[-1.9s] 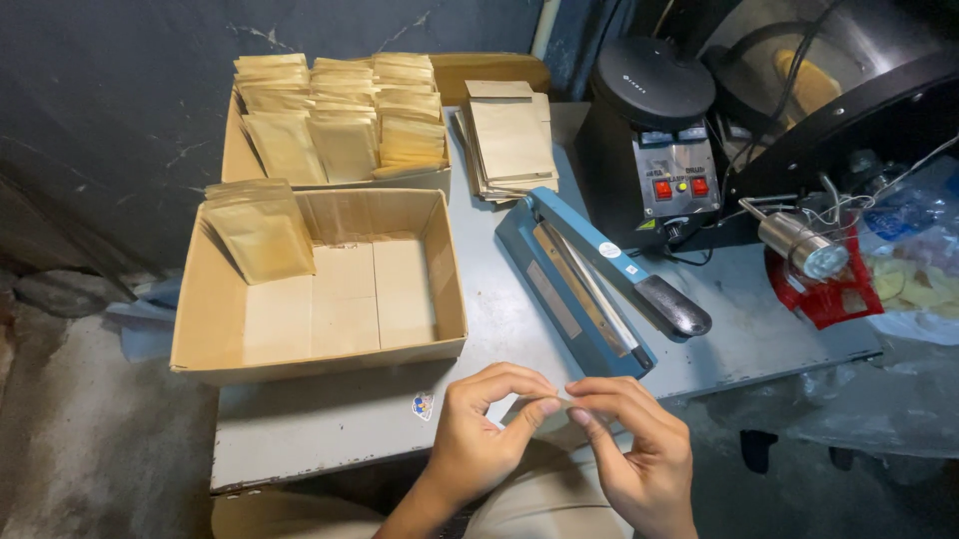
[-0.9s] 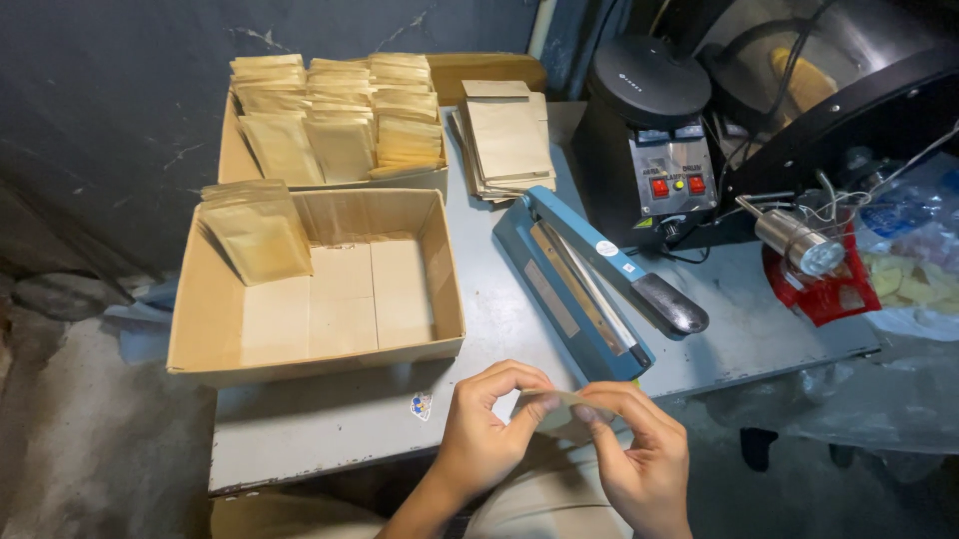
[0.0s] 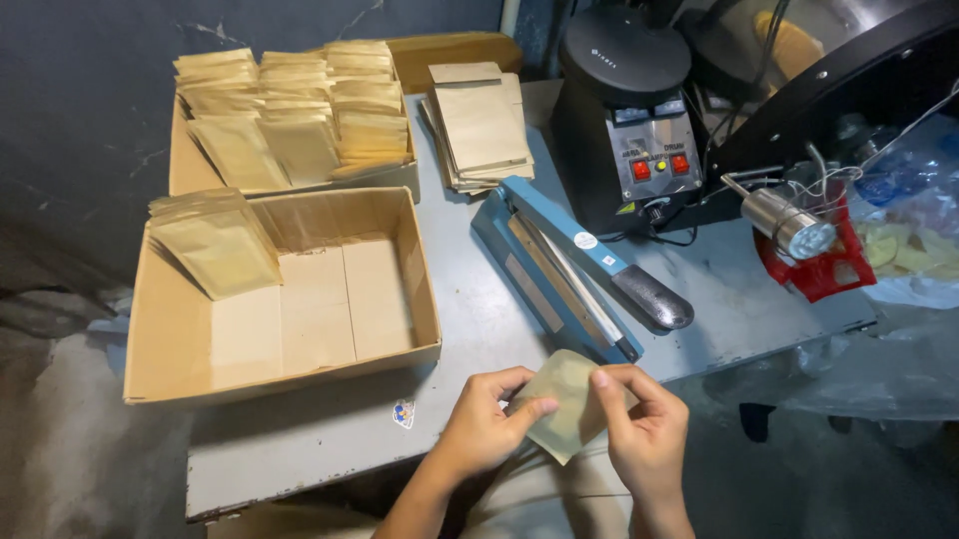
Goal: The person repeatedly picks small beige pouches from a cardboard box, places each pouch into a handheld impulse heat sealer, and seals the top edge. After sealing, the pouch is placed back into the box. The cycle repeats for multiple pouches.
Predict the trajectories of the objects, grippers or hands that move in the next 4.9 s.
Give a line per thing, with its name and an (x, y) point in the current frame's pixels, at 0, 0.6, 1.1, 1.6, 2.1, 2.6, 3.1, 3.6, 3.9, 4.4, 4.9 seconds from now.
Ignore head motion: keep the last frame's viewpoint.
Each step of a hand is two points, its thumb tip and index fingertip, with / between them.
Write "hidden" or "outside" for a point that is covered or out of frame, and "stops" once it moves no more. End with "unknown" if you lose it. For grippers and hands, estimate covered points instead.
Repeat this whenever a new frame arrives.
small beige pouch: (563, 404) (546, 331) (538, 314) (537, 320) (536, 323) (534, 322) (533, 322) (532, 323) (533, 322) (531, 324) (535, 333)
left hand: (556, 401)/(554, 401) (511, 345)/(515, 331) (526, 346)/(507, 322) (528, 347)/(510, 323) (525, 346)/(506, 321) (525, 346)/(505, 322) (525, 346)/(505, 323) (524, 346)/(504, 323) (524, 346)/(504, 322) (522, 347)/(503, 324) (522, 360)/(506, 340)
right hand: (602, 373)/(592, 394) (640, 356)/(644, 345) (647, 277)/(648, 268) (623, 299)/(615, 293) (620, 302)/(610, 297) (619, 302)/(610, 299) (619, 304)/(610, 299) (620, 304)/(611, 299) (618, 306)/(610, 301) (622, 305)/(615, 300) (665, 345)/(688, 329)

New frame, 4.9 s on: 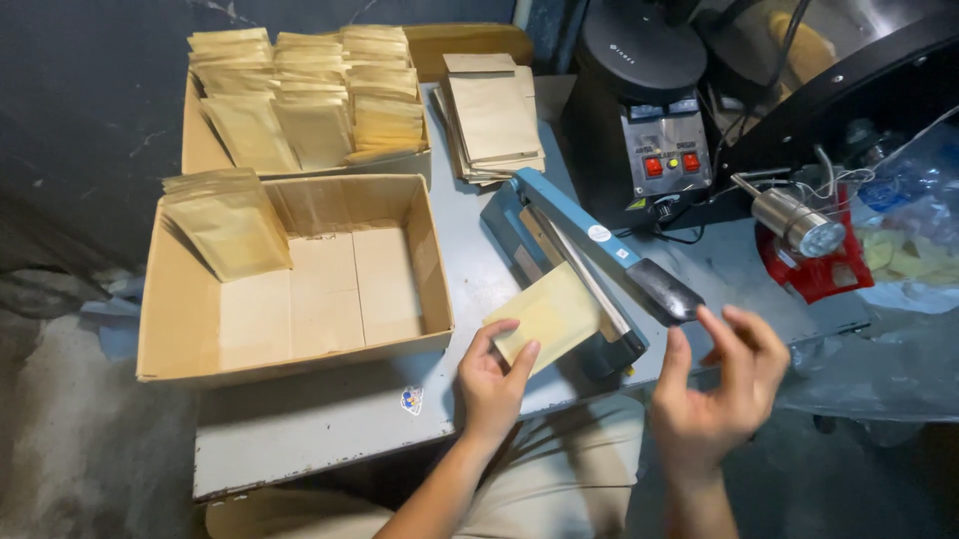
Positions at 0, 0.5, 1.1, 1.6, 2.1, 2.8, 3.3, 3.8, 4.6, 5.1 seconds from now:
small beige pouch: (545, 319) (545, 379) (558, 383) (562, 388) (539, 410) (554, 374) (548, 303) stops
left hand: (532, 345)/(516, 326) (539, 407)/(495, 356) (533, 415)/(528, 402) (583, 480)/(544, 367) (536, 386)/(542, 391) (536, 389)/(530, 369) (518, 316)/(527, 297) stops
right hand: (679, 330)/(702, 315) (613, 355)/(602, 367) (603, 375)/(605, 342) (602, 364)/(596, 354) (564, 401)/(560, 401) (612, 368)/(603, 367) (698, 287)/(704, 278) (657, 295)/(656, 297) (648, 308)/(644, 308) (647, 307)/(644, 310)

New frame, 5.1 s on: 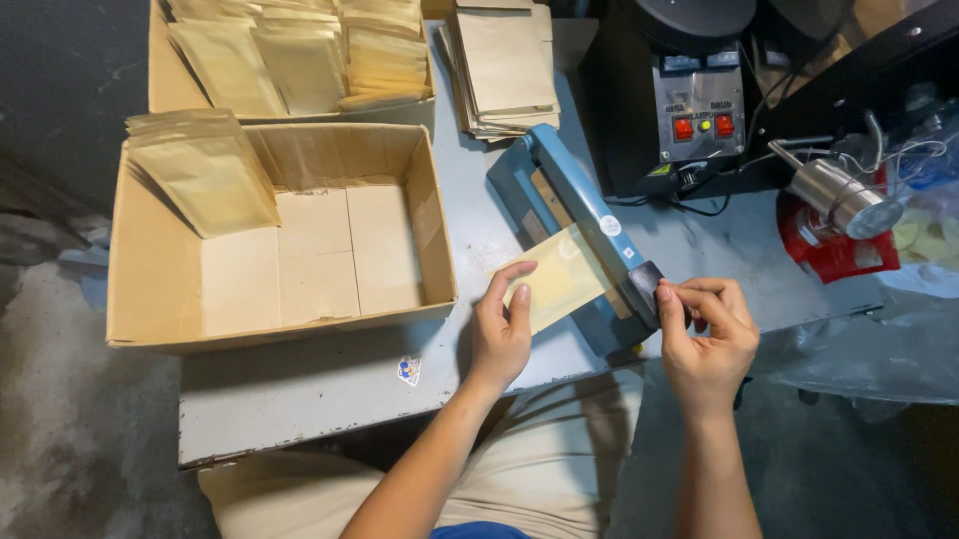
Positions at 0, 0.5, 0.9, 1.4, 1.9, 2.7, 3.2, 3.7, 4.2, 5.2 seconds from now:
small beige pouch: (556, 279) (555, 279) (551, 281) (559, 280) (534, 378) (373, 472) (291, 464) (253, 288) (214, 169) (212, 176)
blue impulse heat sealer: (586, 241) (584, 242) (584, 243) (595, 243) (590, 217) stops
left hand: (522, 287)/(535, 264) (521, 285)/(534, 262) (520, 289)/(533, 266) (526, 291)/(536, 268) (497, 400)/(488, 351) (350, 471)/(356, 469) (245, 469)/(281, 457) (100, 349)/(126, 337) (225, 308)/(222, 317) (220, 312)/(219, 320)
right hand: (666, 285)/(663, 287) (665, 289)/(661, 294) (664, 289)/(660, 294) (693, 309)/(697, 280) (581, 360)/(575, 358) (377, 461)/(389, 472) (282, 472)/(308, 456) (278, 256)/(300, 268) (239, 175)/(256, 187) (211, 215)/(217, 177)

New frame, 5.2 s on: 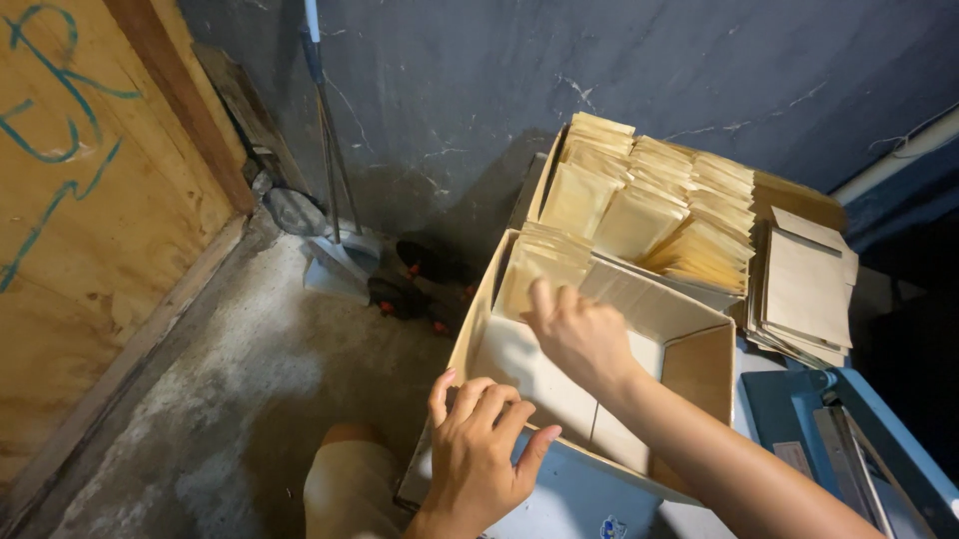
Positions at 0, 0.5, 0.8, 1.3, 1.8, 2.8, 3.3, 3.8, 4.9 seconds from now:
small beige pouch: hidden hidden hidden (690, 256) (734, 334) outside outside outside outside
left hand: (555, 427)/(530, 423) (556, 424)/(535, 420) (556, 426)/(536, 421) (556, 426)/(536, 423) (574, 454)/(562, 425) outside outside outside outside
right hand: (521, 313)/(548, 292) (529, 314)/(545, 307) (657, 253)/(660, 242) (669, 237)/(665, 237) (791, 368)/(790, 354) outside outside outside outside

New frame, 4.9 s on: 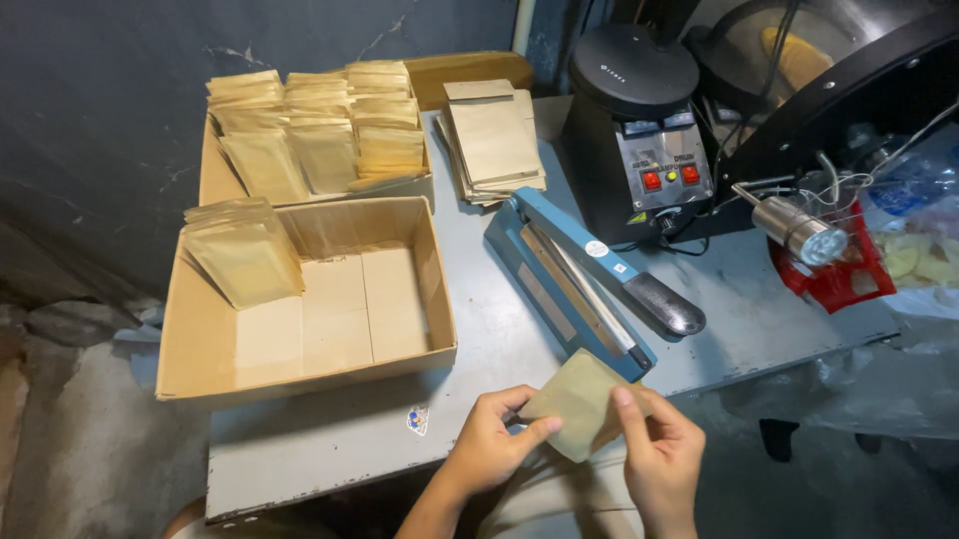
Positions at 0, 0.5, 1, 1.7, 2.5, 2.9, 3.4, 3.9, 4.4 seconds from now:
small beige pouch: (581, 404) (567, 359) (553, 328) stops
left hand: (560, 421)/(550, 423) (541, 377)/(534, 346) (530, 326)/(533, 304) (524, 325)/(527, 297) stops
right hand: (621, 392)/(607, 406) (653, 376)/(640, 370) (712, 317)/(718, 301) (629, 297)/(623, 287) (628, 298)/(619, 293) (628, 300)/(619, 294) (629, 300)/(619, 295) (632, 305)/(620, 300) (631, 307)/(619, 305)

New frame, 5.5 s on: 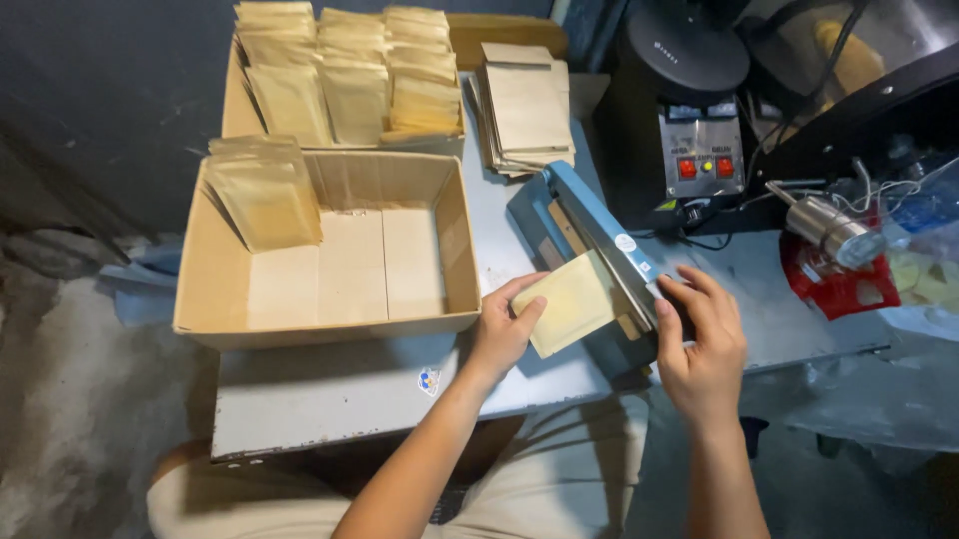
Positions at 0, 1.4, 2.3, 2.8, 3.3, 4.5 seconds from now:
small beige pouch: (568, 302) (585, 403) (580, 314) (566, 300) stops
left hand: (544, 300)/(546, 273) (541, 361)/(579, 381) (558, 327)/(552, 310) (553, 309)/(542, 297) stops
right hand: (662, 299)/(661, 281) (647, 404)/(627, 402) (743, 372)/(743, 353) (701, 290)/(687, 256) (675, 311)/(662, 278) (668, 319)/(654, 288)

